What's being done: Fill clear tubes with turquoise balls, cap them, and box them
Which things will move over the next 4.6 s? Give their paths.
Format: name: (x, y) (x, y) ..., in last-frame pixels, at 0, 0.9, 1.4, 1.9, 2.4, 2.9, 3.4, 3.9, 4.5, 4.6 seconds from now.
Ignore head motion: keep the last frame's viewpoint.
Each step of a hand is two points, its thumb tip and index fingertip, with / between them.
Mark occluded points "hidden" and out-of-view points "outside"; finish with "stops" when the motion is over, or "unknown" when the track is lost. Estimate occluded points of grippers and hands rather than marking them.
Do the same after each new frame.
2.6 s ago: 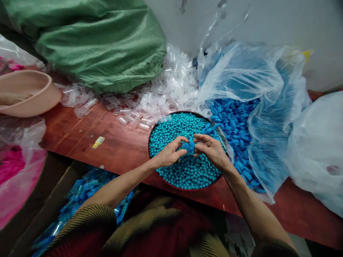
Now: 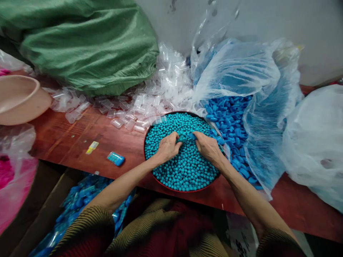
bead-filled tube with blue cap: (181, 140) (184, 141) (186, 142) (185, 141) (186, 146) (184, 148) (176, 151) (129, 140) (126, 138) (126, 138)
left hand: (181, 143)/(180, 140) (184, 145)/(185, 134) (184, 145)/(186, 134) (186, 146)/(187, 134) (185, 148)/(187, 140) (186, 149)/(187, 138) (177, 149)/(178, 144) (148, 141)/(149, 135) (181, 141)/(181, 137) (180, 141)/(181, 137)
right hand: (196, 139)/(190, 134) (190, 141)/(188, 143) (191, 143)/(188, 142) (190, 143)/(187, 144) (193, 148)/(188, 142) (175, 160)/(183, 136) (171, 159)/(174, 141) (215, 140)/(208, 139) (197, 137)/(194, 133) (192, 139)/(187, 133)

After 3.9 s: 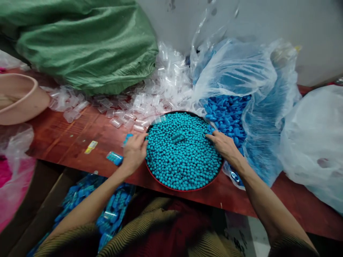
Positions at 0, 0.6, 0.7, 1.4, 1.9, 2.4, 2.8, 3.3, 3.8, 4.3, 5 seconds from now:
bead-filled tube with blue cap: (178, 137) (179, 138) (180, 138) (183, 139) (181, 144) (184, 142) (179, 149) (137, 143) (123, 146) stops
left hand: (147, 141)/(148, 135) (180, 141)/(180, 137) (180, 141)/(180, 137) (183, 141)/(183, 136) (183, 145)/(184, 139) (184, 146)/(186, 133) (182, 147)/(181, 141) (141, 144)/(141, 137) (179, 139)/(178, 133) (178, 137)/(178, 134) (178, 142)/(178, 140)
right hand: (214, 140)/(207, 139) (196, 137)/(193, 133) (191, 139)/(186, 133) (188, 139)/(185, 139) (187, 146)/(182, 144) (183, 149)/(181, 135) (173, 160)/(178, 140) (213, 144)/(202, 138) (211, 142)/(210, 143) (202, 138)/(202, 138) (185, 143)/(181, 140)

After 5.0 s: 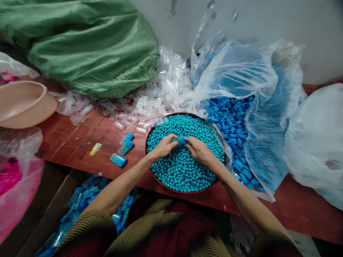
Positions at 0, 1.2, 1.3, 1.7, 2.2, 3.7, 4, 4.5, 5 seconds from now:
bead-filled tube with blue cap: (180, 141) (182, 144) (183, 144) (185, 145) (183, 145) (108, 153) (103, 143) stops
left hand: (179, 143)/(179, 141) (185, 147)/(187, 139) (185, 147)/(186, 139) (185, 149)/(186, 142) (185, 147)/(186, 137) (132, 140)/(129, 130) (159, 125)/(157, 119) (168, 134)/(165, 135) (171, 133)/(171, 126)
right hand: (187, 144)/(182, 141) (189, 146)/(185, 147) (189, 147)/(185, 147) (191, 142)/(189, 136) (176, 156)/(182, 136) (178, 147)/(174, 139) (164, 125)/(159, 115) (177, 131)/(177, 133) (190, 130)/(188, 124)

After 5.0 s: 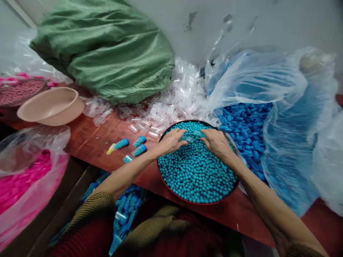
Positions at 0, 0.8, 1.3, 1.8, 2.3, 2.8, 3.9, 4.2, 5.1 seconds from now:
stack of clear tubes: hidden hidden hidden hidden (185, 145) (195, 146) (192, 154) (191, 155) (186, 156)
left hand: (183, 139)/(183, 133) (140, 138)/(138, 138) (165, 109)/(162, 106) (188, 116)/(189, 109) (195, 128)/(195, 125) (197, 147)/(198, 142) (190, 161)/(191, 158) (191, 162)/(193, 149) (188, 165)/(189, 152)
right hand: (202, 138)/(200, 132) (190, 144)/(187, 140) (192, 107)/(194, 100) (190, 123)/(188, 118) (186, 151)/(183, 149) (196, 147)/(192, 145) (196, 154)/(188, 148) (207, 151)/(205, 142) (195, 145)/(191, 143)

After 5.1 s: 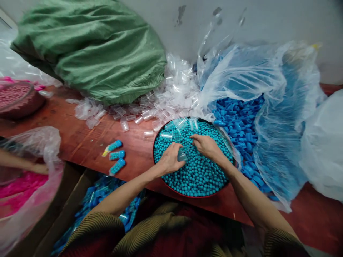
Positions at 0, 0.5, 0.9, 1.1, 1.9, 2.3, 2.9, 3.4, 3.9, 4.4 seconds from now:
left hand: (185, 161)/(184, 148) (182, 162)/(186, 149) (187, 162)/(188, 142) (189, 161)/(185, 137) (185, 162)/(179, 141) (183, 163)/(183, 154) (182, 162)/(180, 155) (181, 160)/(183, 148) stops
right hand: (190, 141)/(186, 139) (191, 138)/(186, 131) (189, 143)/(183, 143) (191, 143)/(185, 136) (191, 153)/(189, 152) (190, 150)/(188, 148) (181, 143)/(181, 138) (185, 143)/(182, 140) (183, 144)/(181, 145) (163, 136)/(161, 132)

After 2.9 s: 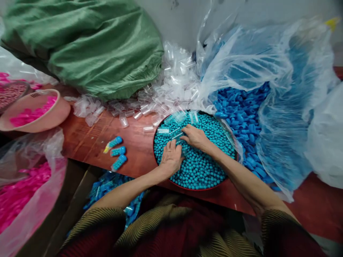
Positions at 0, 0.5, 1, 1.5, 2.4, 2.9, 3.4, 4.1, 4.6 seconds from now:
stack of clear tubes: (180, 146) (184, 148) (183, 147) (182, 149) (184, 146) (185, 145) (187, 145) (192, 144) (191, 144)
clear plastic tube: (193, 117) (193, 117) (193, 117) (193, 117) (193, 117) (193, 117) (193, 117) (202, 118) (202, 120)
left hand: (182, 156)/(180, 150) (181, 155)/(183, 142) (182, 155)/(181, 139) (183, 154)/(182, 141) (182, 153)/(184, 139) (182, 152)/(184, 140) (183, 154)/(186, 138) (188, 152)/(190, 136) (188, 153)/(190, 135)
right hand: (182, 137)/(182, 132) (185, 137)/(182, 134) (184, 138)/(181, 140) (163, 131)/(161, 126) (184, 132)/(176, 126) (186, 132)/(184, 129) (190, 137)/(188, 135) (199, 122)/(198, 116) (198, 122)/(195, 119)

